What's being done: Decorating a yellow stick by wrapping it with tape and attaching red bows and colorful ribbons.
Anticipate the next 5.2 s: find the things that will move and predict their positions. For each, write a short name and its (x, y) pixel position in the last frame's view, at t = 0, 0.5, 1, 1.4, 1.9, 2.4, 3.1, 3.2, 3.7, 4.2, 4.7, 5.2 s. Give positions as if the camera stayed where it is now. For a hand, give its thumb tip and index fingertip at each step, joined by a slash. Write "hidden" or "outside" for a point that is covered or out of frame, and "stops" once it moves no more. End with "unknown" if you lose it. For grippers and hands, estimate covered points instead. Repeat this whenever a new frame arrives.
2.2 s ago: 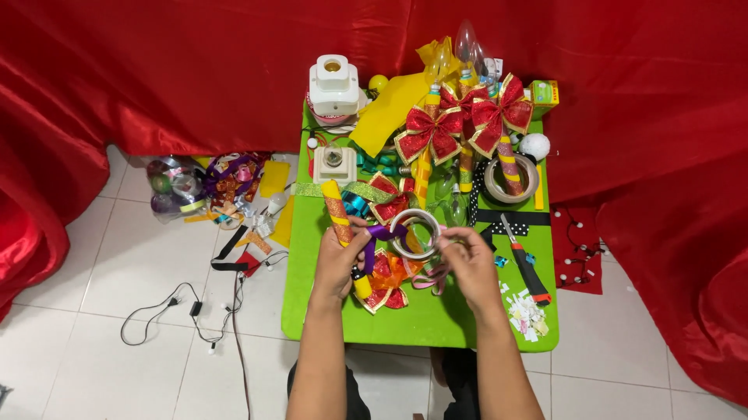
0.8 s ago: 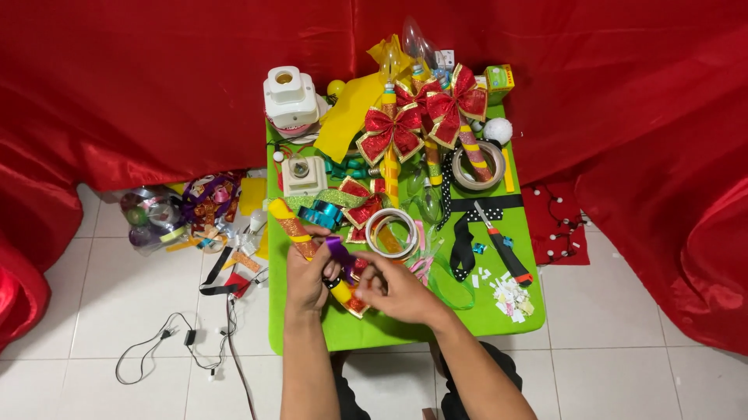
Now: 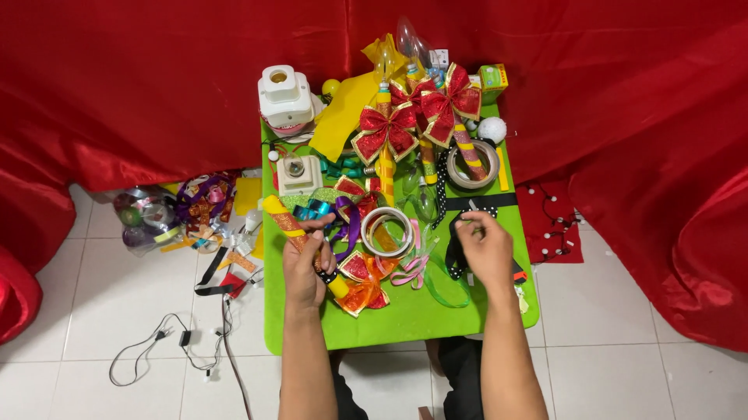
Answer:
yellow stick wrapped in orange glitter ribbon: (304, 245) (326, 252) (348, 248) (348, 246) (347, 239) (452, 191) (514, 191) (522, 190) (532, 188) (537, 187) (539, 186) (391, 212)
pink ribbon: (413, 266) (413, 266) (405, 271) (408, 265) (411, 239) (409, 268) stops
teal bulb socket: hidden hidden hidden hidden hidden hidden hidden hidden hidden hidden (429, 160) (322, 231)
left hand: (317, 233)/(318, 223) (343, 237)/(342, 228) (335, 231)/(357, 225) (338, 232)/(352, 222) (343, 240)/(353, 228) (277, 228)/(280, 216) (348, 227)/(356, 219) (380, 224)/(387, 215) (397, 184)/(403, 182) (394, 159)/(399, 160) (416, 175)/(423, 170) (333, 229)/(336, 213)
right hand: (459, 227)/(461, 221) (424, 258)/(418, 253) (403, 289)/(409, 269) (402, 278)/(408, 262) (372, 279)/(370, 259) (456, 218)/(439, 214) (507, 210)/(491, 203) (514, 211)/(497, 203) (526, 208)/(506, 200) (529, 208)/(511, 199) (532, 207)/(513, 198) (399, 249)/(394, 238)

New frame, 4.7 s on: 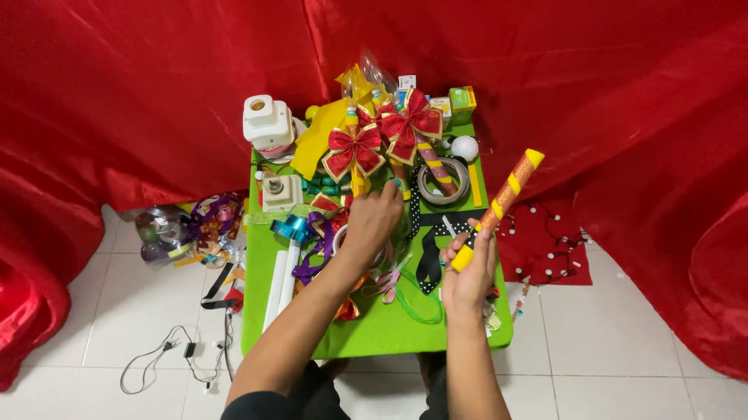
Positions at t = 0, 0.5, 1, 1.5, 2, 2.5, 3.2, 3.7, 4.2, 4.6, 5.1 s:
yellow stick wrapped in orange glitter ribbon: (497, 210) (358, 234) (332, 256) (351, 266) (353, 274) (352, 276) (350, 273) (349, 271) (342, 270) (332, 269) (310, 274)
teal bulb socket: (399, 184) (297, 251) (275, 266) (249, 257) (265, 253) (271, 250) (286, 251) (290, 250) (286, 250) (285, 245) (267, 236)
left hand: (386, 199)/(394, 194) (308, 250)/(312, 234) (278, 256)/(288, 241) (256, 253)/(274, 238) (273, 253)/(289, 237) (285, 253)/(271, 230) (275, 252)/(282, 235) (285, 255)/(290, 240) (278, 253)/(291, 239) (272, 252)/(283, 238) (291, 259)/(302, 242)
right hand: (489, 230)/(474, 221) (364, 269)/(361, 259) (347, 285)/(346, 264) (368, 292)/(365, 270) (374, 297)/(368, 277) (372, 299)/(364, 279) (370, 298)/(364, 278) (367, 298)/(362, 277) (363, 295)/(358, 276) (358, 293)/(353, 273) (347, 271)/(345, 258)

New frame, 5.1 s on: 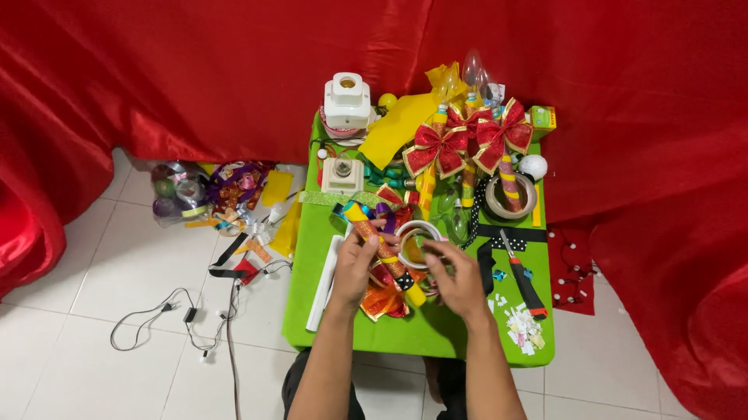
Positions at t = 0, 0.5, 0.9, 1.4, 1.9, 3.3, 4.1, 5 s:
yellow stick wrapped in orange glitter ribbon: (386, 254) (387, 263) (389, 264) (397, 290) (408, 296) stops
teal bulb socket: (348, 208) (389, 204) (396, 206) (439, 252) (456, 266) (452, 258) stops
clear candle light bulb: (458, 222) (460, 218) (455, 213) (490, 229) (478, 250) (474, 244) stops
left hand: (372, 236)/(380, 220) (391, 241)/(400, 231) (395, 244)/(404, 232) (416, 282)/(428, 274) (426, 292)/(436, 282) stops
right hand: (426, 258)/(420, 245) (456, 232)/(468, 224) (455, 230)/(466, 219) (516, 231)/(510, 214) (491, 245)/(488, 224) (487, 239)/(489, 215) stops

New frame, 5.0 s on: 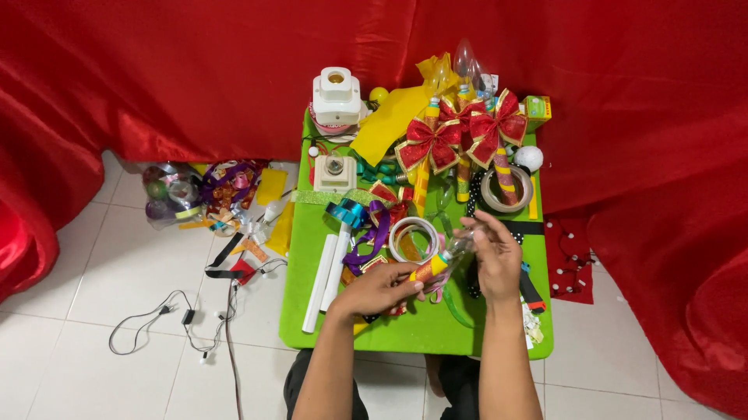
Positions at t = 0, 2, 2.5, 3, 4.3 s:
yellow stick wrapped in orange glitter ribbon: (400, 294) (416, 282) (416, 280) (391, 267) (343, 245)
teal bulb socket: (444, 257) (427, 230) (426, 227) (389, 212) (316, 193)
clear candle light bulb: (464, 241) (435, 200) (434, 196) (388, 181) (298, 163)
red bow with gold trim: (390, 199) (390, 199) (390, 199) (390, 199) (379, 189)
left hand: (420, 285)/(429, 275) (423, 265)/(436, 250) (422, 262)/(435, 248) (390, 249)/(403, 230) (332, 227)/(339, 206)

